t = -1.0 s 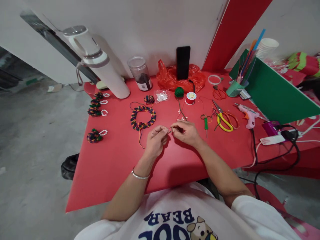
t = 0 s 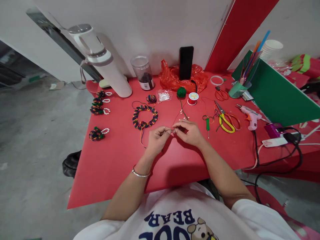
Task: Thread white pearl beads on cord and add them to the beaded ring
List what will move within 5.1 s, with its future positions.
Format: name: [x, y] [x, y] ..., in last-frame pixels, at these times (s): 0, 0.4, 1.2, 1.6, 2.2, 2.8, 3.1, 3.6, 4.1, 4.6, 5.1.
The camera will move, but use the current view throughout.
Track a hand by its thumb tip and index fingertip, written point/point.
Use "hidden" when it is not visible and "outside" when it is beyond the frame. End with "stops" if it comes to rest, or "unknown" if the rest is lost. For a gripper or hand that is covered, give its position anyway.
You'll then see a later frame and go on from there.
red cord strung with white pearls: [173, 131] [173, 131] [173, 129] [181, 127] [182, 126] [181, 125] [180, 127] [178, 131] [172, 132] stops
right hand: [176, 129]/[173, 130] [175, 129]/[172, 128] [172, 130]/[172, 130] [177, 129]/[177, 129] [177, 129]/[177, 126] [177, 128]/[177, 126] [174, 130]/[174, 126] [175, 127]/[175, 127] [172, 132]/[171, 129] [170, 135]/[166, 129] [171, 132]/[168, 130]

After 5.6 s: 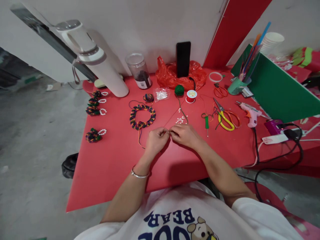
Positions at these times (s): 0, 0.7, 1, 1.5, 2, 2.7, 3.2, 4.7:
left hand: [168, 133]/[169, 137] [167, 130]/[171, 131] [166, 127]/[168, 130] [164, 125]/[165, 126] [170, 126]/[171, 125] [172, 129]/[170, 135] [172, 130]/[171, 135] [174, 132]/[175, 133]
right hand: [172, 132]/[170, 134] [170, 129]/[167, 129] [171, 126]/[169, 129] [167, 128]/[168, 130] [170, 125]/[167, 125] [172, 129]/[169, 130] [171, 128]/[170, 131] [230, 122]/[229, 115]

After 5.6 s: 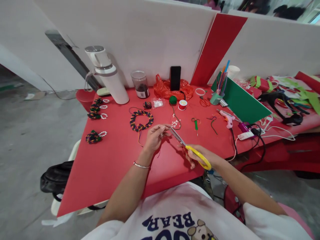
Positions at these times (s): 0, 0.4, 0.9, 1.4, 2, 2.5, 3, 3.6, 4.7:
red cord strung with white pearls: [165, 132] [166, 132] [166, 131] [166, 134] [166, 135] [170, 134] [170, 135] [165, 132] [157, 130]
yellow and red handled scissors: [189, 149] [189, 147] [186, 146] [184, 144] [188, 145] [187, 145] [186, 144] [206, 140] [211, 129]
left hand: [166, 127]/[165, 131] [168, 127]/[167, 133] [168, 128]/[167, 132] [169, 130]/[168, 134] [170, 130]/[171, 135] [172, 130]/[171, 135] [172, 131]/[171, 136] [168, 129]/[168, 134] [156, 120]/[158, 122]
right hand: [187, 153]/[184, 157] [186, 149]/[184, 156] [183, 147]/[182, 154] [181, 145]/[176, 150] [184, 150]/[181, 152] [184, 146]/[176, 148] [184, 146]/[175, 148] [206, 142]/[189, 136] [189, 106]/[191, 98]

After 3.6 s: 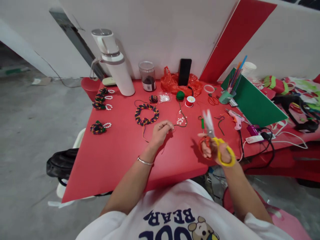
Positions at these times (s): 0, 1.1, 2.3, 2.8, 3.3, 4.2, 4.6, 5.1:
red cord strung with white pearls: [171, 129] [162, 127] [168, 128] [171, 127] [172, 125] [163, 114] [159, 112] [161, 112]
yellow and red handled scissors: [215, 141] [220, 130] stops
left hand: [174, 126]/[174, 131] [162, 116]/[164, 118] [172, 122]/[170, 121] [176, 124]/[173, 128] [172, 120]/[172, 124] [153, 114]/[153, 114] [154, 114]/[154, 115] [160, 117]/[160, 118]
right hand: [216, 143]/[195, 135] [198, 103]/[200, 94] [170, 122]/[170, 123] [172, 120]/[172, 124] [173, 119]/[173, 122] [163, 108]/[163, 112] [161, 116]/[160, 116] [171, 123]/[169, 121]

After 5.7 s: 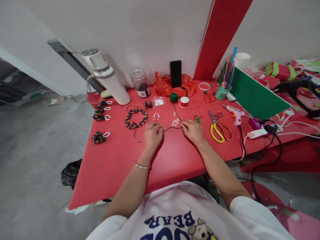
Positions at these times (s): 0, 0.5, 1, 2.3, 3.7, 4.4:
small clear bag of pearl beads: [159, 101] [159, 101] [161, 100] [167, 122] [167, 130] [165, 131]
left hand: [162, 128]/[164, 128] [168, 122]/[169, 121] [162, 106]/[163, 104] [159, 120]/[158, 121] [172, 129]/[173, 128] [170, 129]/[170, 129]
right hand: [182, 125]/[181, 125] [185, 123]/[183, 122] [180, 115]/[179, 116] [171, 121]/[173, 119] [175, 120]/[175, 122] [168, 122]/[167, 125]

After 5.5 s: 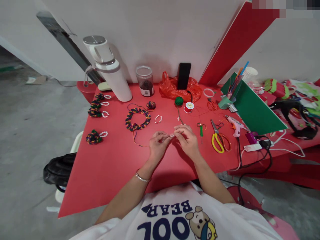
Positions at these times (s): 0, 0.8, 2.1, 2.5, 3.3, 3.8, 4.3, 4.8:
left hand: [172, 136]/[170, 137] [177, 142]/[164, 124] [169, 137]/[166, 126] [177, 142]/[166, 125] [176, 142]/[166, 125] [171, 138]/[166, 125] [173, 138]/[165, 125] [177, 143]/[166, 125]
right hand: [176, 132]/[174, 134] [177, 132]/[175, 134] [164, 132]/[162, 132] [187, 123]/[184, 123] [172, 129]/[171, 129] [164, 132]/[164, 133] [166, 132]/[165, 131] [183, 126]/[182, 125]

